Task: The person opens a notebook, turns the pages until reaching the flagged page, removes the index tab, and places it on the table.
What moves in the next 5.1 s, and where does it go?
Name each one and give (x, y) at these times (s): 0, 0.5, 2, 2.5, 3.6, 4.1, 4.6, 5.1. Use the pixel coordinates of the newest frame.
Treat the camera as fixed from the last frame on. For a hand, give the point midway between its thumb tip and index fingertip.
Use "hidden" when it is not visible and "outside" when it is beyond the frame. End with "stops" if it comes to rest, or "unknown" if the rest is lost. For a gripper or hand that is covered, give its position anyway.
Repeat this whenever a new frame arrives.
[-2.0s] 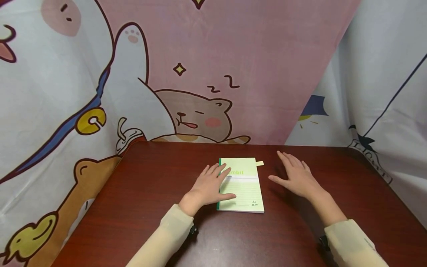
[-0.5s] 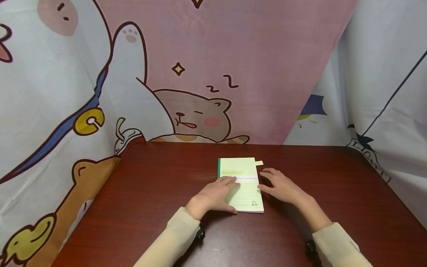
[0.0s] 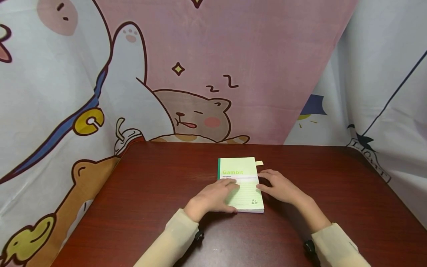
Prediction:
light green lined notebook: (239, 184) (239, 183) (236, 182) (233, 184) (227, 182) (222, 183) (219, 183) (218, 183)
left hand: (242, 199) (243, 197) (241, 162) (232, 159) (205, 160) (195, 164) (187, 169) (184, 175)
right hand: (262, 181) (261, 176) (242, 161) (235, 160) (259, 156) (263, 159) (262, 164) (260, 166)

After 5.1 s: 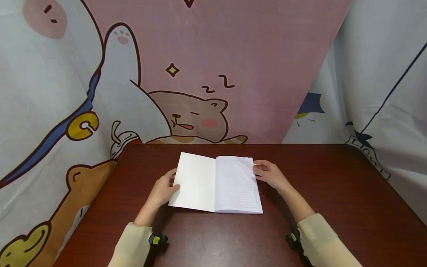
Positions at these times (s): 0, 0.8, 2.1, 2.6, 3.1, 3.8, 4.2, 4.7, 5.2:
right hand: (258, 167) (257, 168) (252, 166) (252, 164) (250, 163) (241, 156) (235, 157) (230, 165) (220, 185)

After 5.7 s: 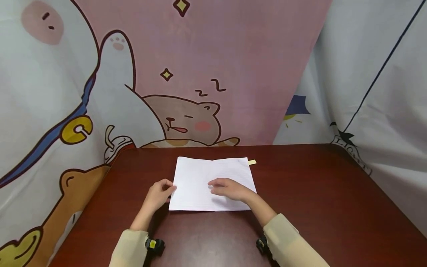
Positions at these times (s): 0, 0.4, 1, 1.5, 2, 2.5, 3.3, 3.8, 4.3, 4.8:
right hand: (214, 189) (215, 188) (238, 173) (254, 170) (252, 171) (253, 171) (250, 168) (250, 161) (249, 159) (246, 158)

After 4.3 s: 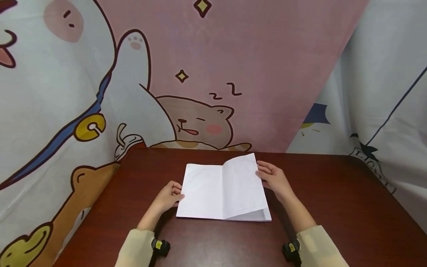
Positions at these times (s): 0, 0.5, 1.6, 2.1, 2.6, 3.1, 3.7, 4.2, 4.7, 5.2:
right hand: (262, 167) (259, 166) (250, 163) (246, 164) (240, 169) (229, 183) (224, 193) (223, 196) (227, 191) (235, 183)

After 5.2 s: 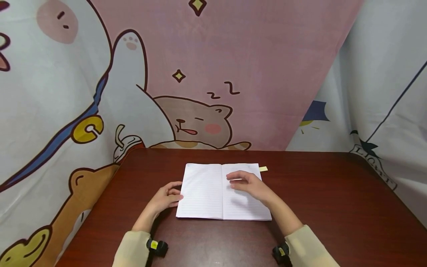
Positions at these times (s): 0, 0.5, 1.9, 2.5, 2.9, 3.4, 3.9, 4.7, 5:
right hand: (234, 183) (241, 176) (258, 172) (261, 172) (261, 172) (263, 168) (264, 168) (260, 167) (258, 165)

